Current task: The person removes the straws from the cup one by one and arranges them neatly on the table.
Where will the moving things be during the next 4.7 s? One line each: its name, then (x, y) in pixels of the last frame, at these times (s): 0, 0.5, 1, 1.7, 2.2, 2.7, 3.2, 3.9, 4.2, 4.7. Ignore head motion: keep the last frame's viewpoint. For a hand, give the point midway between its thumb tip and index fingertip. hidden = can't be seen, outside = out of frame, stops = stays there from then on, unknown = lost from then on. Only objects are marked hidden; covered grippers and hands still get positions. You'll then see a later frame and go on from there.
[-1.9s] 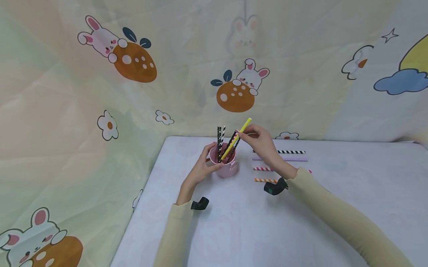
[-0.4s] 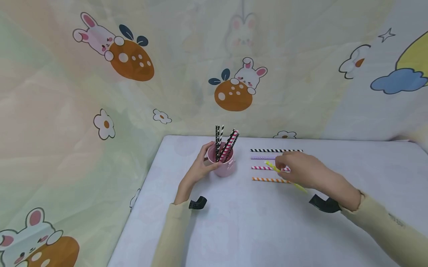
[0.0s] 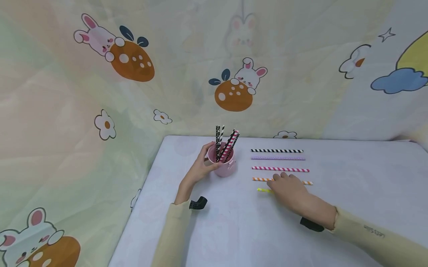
yellow straw: (269, 191) (284, 192) (285, 192) (285, 191) (282, 190) stops
right hand: (277, 190) (275, 190) (275, 190) (273, 191) (259, 187) (250, 162) (238, 148) (231, 144) stops

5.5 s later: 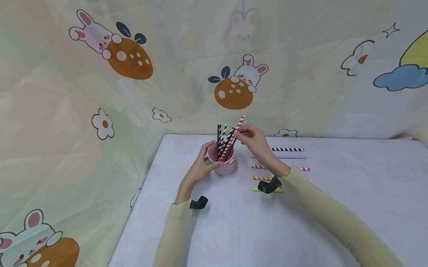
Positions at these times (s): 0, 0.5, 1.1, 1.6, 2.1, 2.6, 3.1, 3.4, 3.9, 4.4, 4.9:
red and white striped straw: (233, 138) (240, 125) (261, 135) (291, 172) (296, 200) (291, 206) stops
right hand: (237, 132) (246, 120) (264, 134) (287, 174) (286, 197) (280, 204) (280, 204) (279, 203) (277, 204) (273, 199) (264, 159)

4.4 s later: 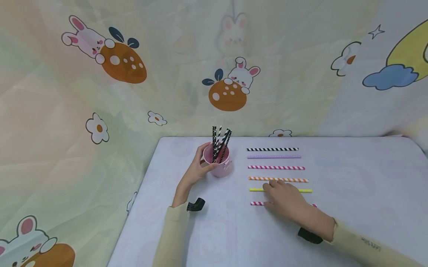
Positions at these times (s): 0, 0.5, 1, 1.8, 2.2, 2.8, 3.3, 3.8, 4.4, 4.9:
black straw with small white dots: (225, 147) (225, 147) (225, 147) (225, 146) (225, 145) (227, 143) (239, 130) (272, 126) (309, 137) (332, 149)
right hand: (269, 198) (259, 159) (243, 145) (228, 145) (227, 145) (231, 138) (247, 123) (279, 122) (313, 141) (323, 147)

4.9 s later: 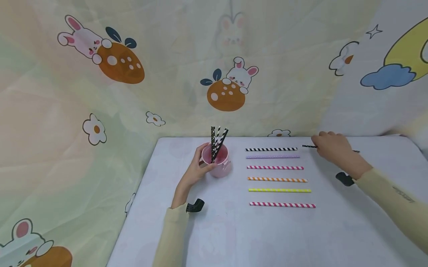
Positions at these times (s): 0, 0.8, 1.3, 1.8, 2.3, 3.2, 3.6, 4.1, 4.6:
right hand: (322, 146) (320, 148) (319, 148) (320, 147) (306, 149) (265, 138) (245, 140) (229, 143) (224, 144)

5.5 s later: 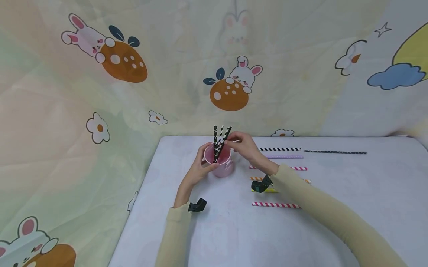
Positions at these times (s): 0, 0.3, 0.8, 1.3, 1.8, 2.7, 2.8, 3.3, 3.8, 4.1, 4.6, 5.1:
plain black straw: (224, 144) (226, 141) (233, 137) (250, 125) (274, 131) (329, 153) (330, 157) (339, 159) stops
right hand: (227, 141) (230, 137) (239, 132) (258, 121) (279, 128) (322, 152) (323, 154) (328, 157) (327, 157) (327, 157) (327, 155) (319, 157)

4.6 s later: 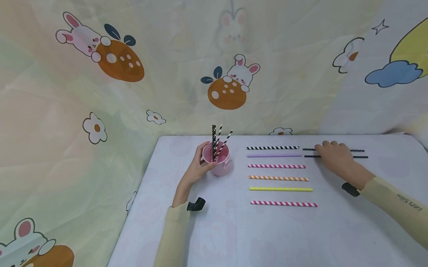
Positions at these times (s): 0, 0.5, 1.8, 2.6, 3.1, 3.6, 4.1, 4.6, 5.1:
black and white striped straw: (223, 145) (223, 145) (223, 145) (224, 146) (223, 145) (224, 141) (232, 129) (254, 124) (282, 140)
right hand: (325, 153) (317, 155) (245, 139) (226, 144) (226, 143) (228, 136) (237, 123) (261, 119) (286, 135)

